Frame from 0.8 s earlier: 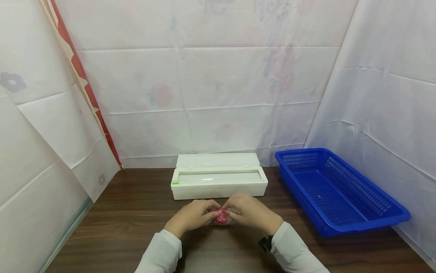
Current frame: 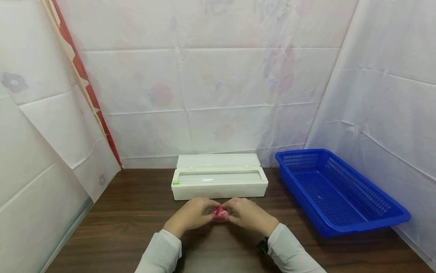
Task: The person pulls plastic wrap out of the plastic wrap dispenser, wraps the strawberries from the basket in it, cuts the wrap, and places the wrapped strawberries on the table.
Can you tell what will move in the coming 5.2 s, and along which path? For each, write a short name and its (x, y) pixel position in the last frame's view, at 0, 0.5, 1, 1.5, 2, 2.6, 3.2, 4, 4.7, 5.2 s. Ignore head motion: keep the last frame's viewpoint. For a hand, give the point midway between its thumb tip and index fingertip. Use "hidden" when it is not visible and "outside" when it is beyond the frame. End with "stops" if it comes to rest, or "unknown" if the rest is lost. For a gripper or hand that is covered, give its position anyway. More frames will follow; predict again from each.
red strawberry in clear plastic wrap: (221, 214) (220, 212) (220, 213) (221, 209) (222, 200) (225, 195) (224, 185) (225, 183) (228, 185) (232, 188)
left hand: (211, 212) (213, 210) (212, 213) (213, 210) (215, 202) (217, 197) (213, 187) (216, 185) (218, 186) (224, 189)
right hand: (218, 214) (218, 211) (217, 213) (218, 210) (220, 196) (229, 191) (233, 179) (222, 187) (217, 190) (210, 199)

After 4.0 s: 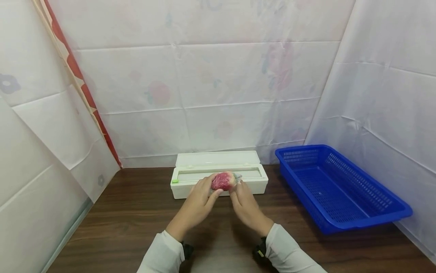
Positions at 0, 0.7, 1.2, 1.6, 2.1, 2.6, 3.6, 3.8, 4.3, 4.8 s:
red strawberry in clear plastic wrap: (224, 181) (227, 183) (232, 186) (223, 180) (224, 180) (224, 181) (226, 181) (229, 178) (226, 178) (225, 178)
left hand: (215, 183) (217, 184) (223, 188) (213, 183) (215, 182) (216, 184) (213, 181) (207, 178) stops
right hand: (222, 186) (216, 189) (209, 198) (230, 175) (229, 176) (232, 179) (225, 178) stops

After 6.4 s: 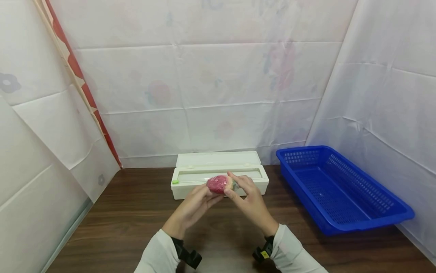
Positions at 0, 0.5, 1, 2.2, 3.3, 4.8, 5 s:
right hand: (221, 182) (218, 183) (217, 184) (222, 188) (223, 182) (228, 188) (229, 188)

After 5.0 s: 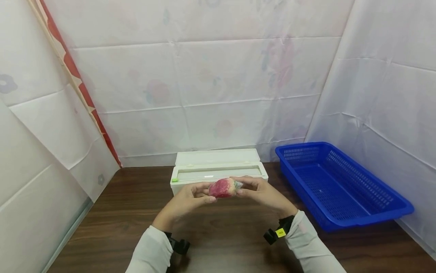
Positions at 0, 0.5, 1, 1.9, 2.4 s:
red strawberry in clear plastic wrap: (223, 188) (225, 192) (223, 194) (223, 200) (224, 205)
left hand: (210, 192) (214, 196) (214, 198) (212, 203) (211, 208)
right hand: (228, 186) (224, 191) (223, 194) (223, 203) (223, 206)

